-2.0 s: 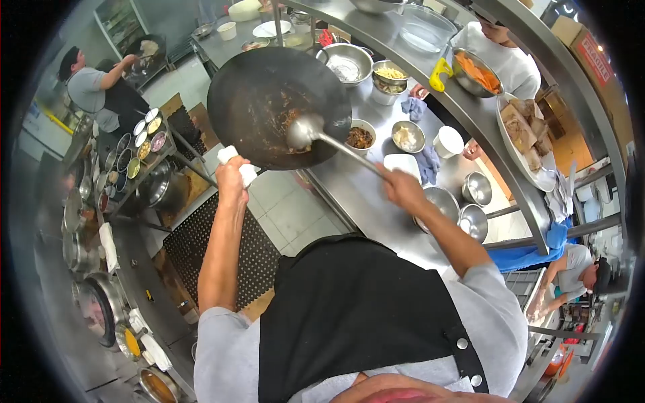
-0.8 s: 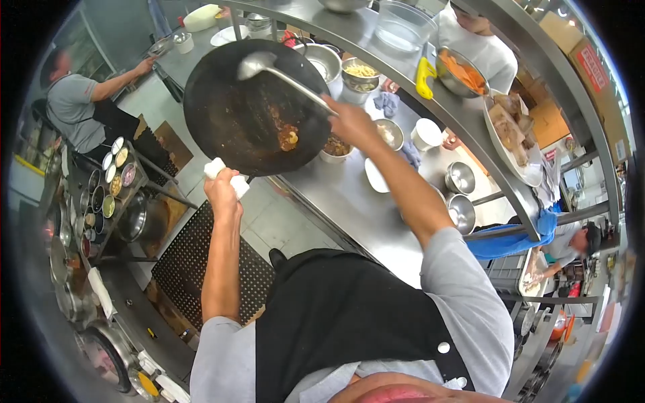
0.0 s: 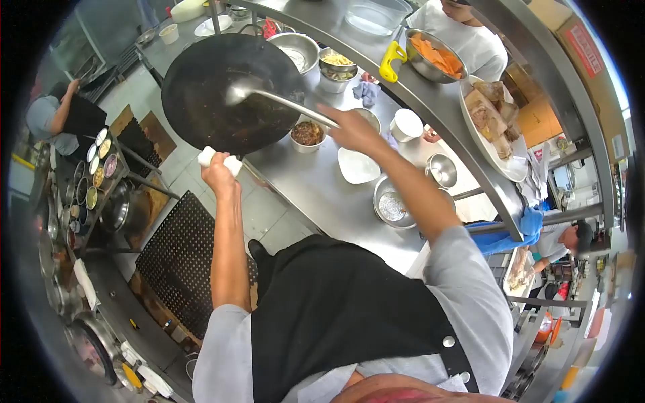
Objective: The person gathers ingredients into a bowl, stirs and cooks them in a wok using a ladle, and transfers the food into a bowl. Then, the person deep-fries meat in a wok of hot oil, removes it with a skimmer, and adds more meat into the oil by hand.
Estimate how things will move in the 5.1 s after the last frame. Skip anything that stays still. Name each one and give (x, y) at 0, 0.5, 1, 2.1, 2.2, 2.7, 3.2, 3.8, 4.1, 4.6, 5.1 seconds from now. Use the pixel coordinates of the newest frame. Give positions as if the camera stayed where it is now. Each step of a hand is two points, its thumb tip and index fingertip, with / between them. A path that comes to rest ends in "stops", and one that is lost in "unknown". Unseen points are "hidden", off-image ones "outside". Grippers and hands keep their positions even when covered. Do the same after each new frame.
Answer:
black wok: (233, 95) (219, 88) (217, 179) (91, 326) (92, 339) (92, 352) stops
steel ladle with wooden handle: (287, 104) (339, 121) (325, 149) (90, 279) (88, 291) (67, 319) (67, 319) (76, 331) (84, 330) (82, 321) (63, 283)
white folded cloth: (220, 160) (210, 155) (206, 264) (108, 362) (109, 366) (96, 360) (94, 359) (139, 384) (256, 334) (168, 360) (108, 367)
left hand: (224, 152)/(218, 147) (213, 146)/(206, 144) (205, 253)/(206, 252) (102, 358)/(105, 361) (103, 364)/(106, 367) (94, 360)/(96, 361) (91, 359)/(94, 359) (133, 379)/(139, 385) (243, 338)/(250, 334) (214, 347)/(219, 347) (109, 377)/(108, 367)
right hand: (333, 129)/(322, 105) (386, 155)/(374, 133) (338, 170)/(336, 177) (88, 303)/(90, 299) (84, 312)/(84, 309) (56, 319)/(55, 319) (55, 323)/(58, 326) (73, 343)/(73, 342) (80, 336)/(78, 341) (77, 336)/(73, 332) (54, 299)/(55, 299)

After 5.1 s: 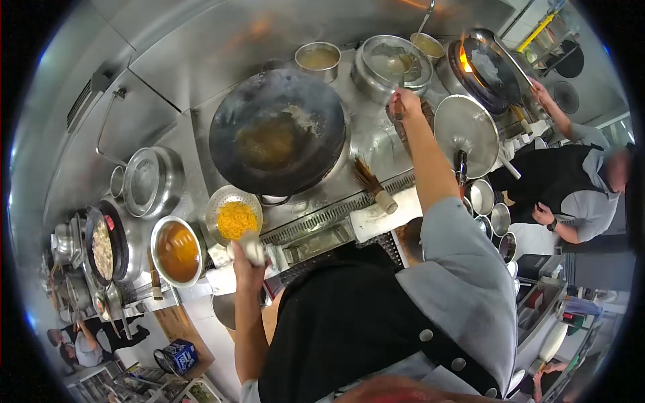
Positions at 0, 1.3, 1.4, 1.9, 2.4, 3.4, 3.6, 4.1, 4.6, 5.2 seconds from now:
steel ladle with wooden handle: (400, 89) (310, 135) (308, 143) (291, 143) (309, 158) stops
white folded cloth: (250, 249) hidden hidden (263, 374) (250, 399) (120, 328) (111, 329) (91, 290) (88, 295) (88, 305)
steel ladle with wooden handle: (177, 297) (177, 297) (177, 297) (177, 297) (161, 284) (91, 253) (95, 258) (104, 263) (93, 280) (104, 275)
perforated steel skimmer: (114, 302) (114, 302) (114, 302) (114, 302) (114, 302) (107, 296) (95, 297) (80, 254) (78, 257) (77, 269)
left hand: (231, 241)/(249, 237) (309, 375)/(307, 374) (307, 375)/(306, 374) (265, 370)/(263, 370) (247, 395)/(248, 393) (117, 324)/(119, 320) (111, 327)/(111, 323) (91, 294)/(89, 289) (91, 301)/(89, 294) (90, 309)/(87, 304)
right hand: (393, 89)/(392, 94) (295, 178)/(297, 173) (304, 181)/(304, 171) (236, 234)/(235, 223) (170, 311)/(172, 308) (100, 274)/(94, 262) (101, 276)/(96, 263) (105, 279)/(107, 274) (96, 296)/(97, 293) (110, 297)/(107, 284)

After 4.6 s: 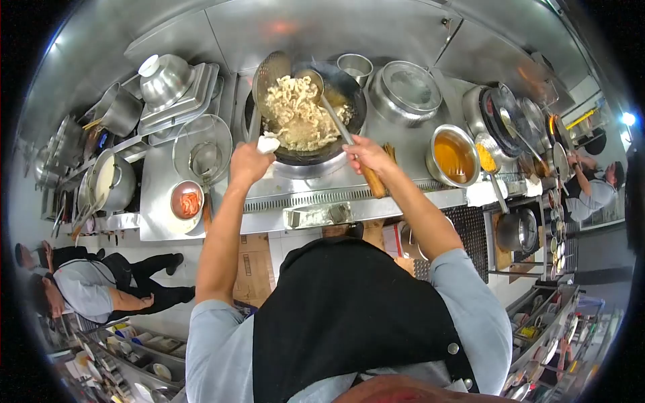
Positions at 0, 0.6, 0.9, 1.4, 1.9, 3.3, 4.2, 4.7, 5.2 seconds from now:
white folded cloth: (266, 145) (262, 161) (295, 170) (281, 163) (277, 163) (328, 60) (303, 114) (414, 266) (513, 349)
steel ladle with wooden handle: (338, 123) (376, 128) (356, 154) (324, 144) (330, 164) (432, 181) (418, 162) (470, 264) (508, 372)
perforated steel skimmer: (274, 85) (257, 95) (292, 115) (293, 120) (303, 124) (316, 7) (301, 43) (437, 166) (527, 333)
left hand: (272, 157)/(263, 147) (267, 170)/(253, 159) (300, 178)/(289, 179) (291, 163)/(292, 163) (286, 162)/(285, 166) (345, 56)/(346, 62) (322, 107)/(319, 113) (422, 270)/(421, 256) (512, 355)/(509, 350)
right hand: (344, 145)/(345, 144) (383, 160)/(384, 140) (349, 173)/(350, 172) (332, 173)/(337, 151) (332, 191)/(341, 170) (437, 216)/(443, 197) (420, 195)/(430, 174) (472, 280)/(468, 275) (502, 383)/(503, 374)

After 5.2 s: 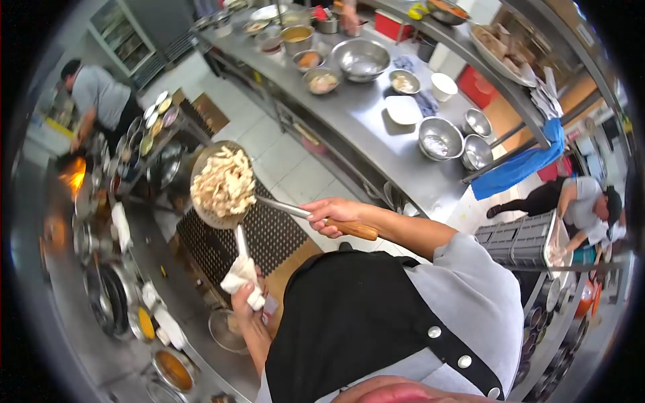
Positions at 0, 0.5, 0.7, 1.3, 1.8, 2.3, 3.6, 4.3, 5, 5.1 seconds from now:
white folded cloth: (243, 280) (311, 87) (332, 81) (317, 80) (227, 238) (215, 382) outside (172, 378) (159, 369) (172, 381)
steel ladle with wooden handle: (287, 209) (376, 79) (390, 79) (386, 70) (247, 147) (149, 331) (202, 387) (214, 376) stops
perforated steel skimmer: (223, 184) (337, 40) (357, 37) (327, 27) (198, 177) (172, 385) outside (143, 379) (144, 387) (159, 402)
mesh strainer with wooden handle: (83, 199) (83, 199) (83, 199) (83, 199) (83, 199) (83, 199) (83, 199) (83, 199) (61, 251) (70, 294)
left hand: (251, 283)/(252, 262) (319, 90)/(323, 85) (336, 83)/(333, 80) (326, 81)/(321, 77) (235, 234)/(232, 229) (213, 378)/(212, 378) outside (167, 373)/(171, 372) (155, 364)/(159, 368) (167, 377)/(172, 380)
right hand: (311, 217)/(296, 209) (374, 97)/(376, 90) (384, 95)/(390, 84) (388, 90)/(384, 84) (268, 159)/(259, 159) (158, 325)/(159, 330) (210, 377)/(201, 377) (102, 212)/(99, 208) (90, 246)/(88, 246) (95, 275)/(93, 276)

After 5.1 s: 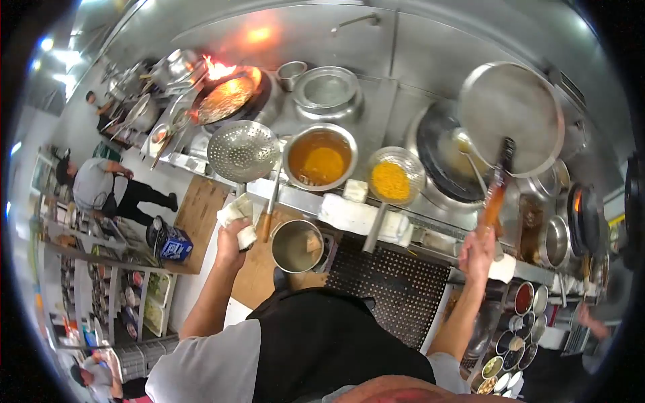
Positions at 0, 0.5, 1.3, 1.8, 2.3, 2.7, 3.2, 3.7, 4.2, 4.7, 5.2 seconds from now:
white folded cloth: (238, 220) (162, 216) (141, 206) (142, 174) (147, 172) (148, 173) (148, 174) (147, 173) (151, 172) (162, 164) (163, 165)
perforated steel skimmer: (243, 151) (169, 167) (152, 162) (157, 139) (166, 139) (165, 139) (164, 140) (165, 139) (167, 138) (180, 133) (183, 136)
mesh strainer with wooden handle: (511, 119) (244, 59) (203, 98) (202, 87) (237, 88) (215, 98) (199, 92) (241, 65) (216, 98) (203, 90) (201, 60)
left hand: (246, 219)/(245, 214) (164, 219)/(167, 211) (142, 205)/(146, 201) (144, 173)/(147, 172) (148, 171)/(152, 170) (148, 172)/(153, 170) (149, 174)/(154, 172) (148, 173)/(152, 171) (153, 171)/(156, 171) (163, 163)/(166, 163) (165, 167)/(161, 159)
right hand: (472, 231)/(479, 220) (252, 101)/(258, 96) (200, 127)/(201, 126) (196, 115)/(199, 116) (218, 127)/(223, 125) (200, 133)/(203, 131) (192, 122)/(194, 121) (224, 106)/(228, 104) (209, 126)/(212, 126) (202, 119)/(204, 119) (186, 104)/(188, 103)

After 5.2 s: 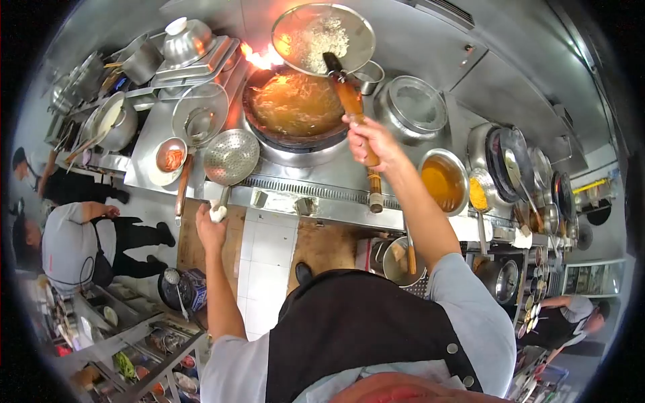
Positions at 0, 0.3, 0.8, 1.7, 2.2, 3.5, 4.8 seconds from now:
white folded cloth: (218, 213) (301, 255) (376, 297) (492, 278) (489, 326) (449, 360) (236, 333)
mesh strainer with wooden handle: (324, 39) (334, 93) (540, 177) (558, 229) (558, 229) hidden hidden
small steel bowl: hidden hidden outside outside outside (445, 369) (245, 309)
orange-pink piece of meat: hidden hidden outside outside outside (448, 369) (322, 117)
left hand: (223, 216)/(211, 203) (309, 260)/(306, 252) (383, 297)/(378, 292) (489, 285)/(490, 279) (486, 332)/(487, 328) (449, 365)/(449, 362) (243, 327)/(238, 321)
right hand: (352, 123)/(346, 120) (359, 154)/(355, 157) (542, 236)/(535, 230) (534, 297)/(532, 298) outside (450, 374)/(453, 371) (344, 121)/(352, 108)

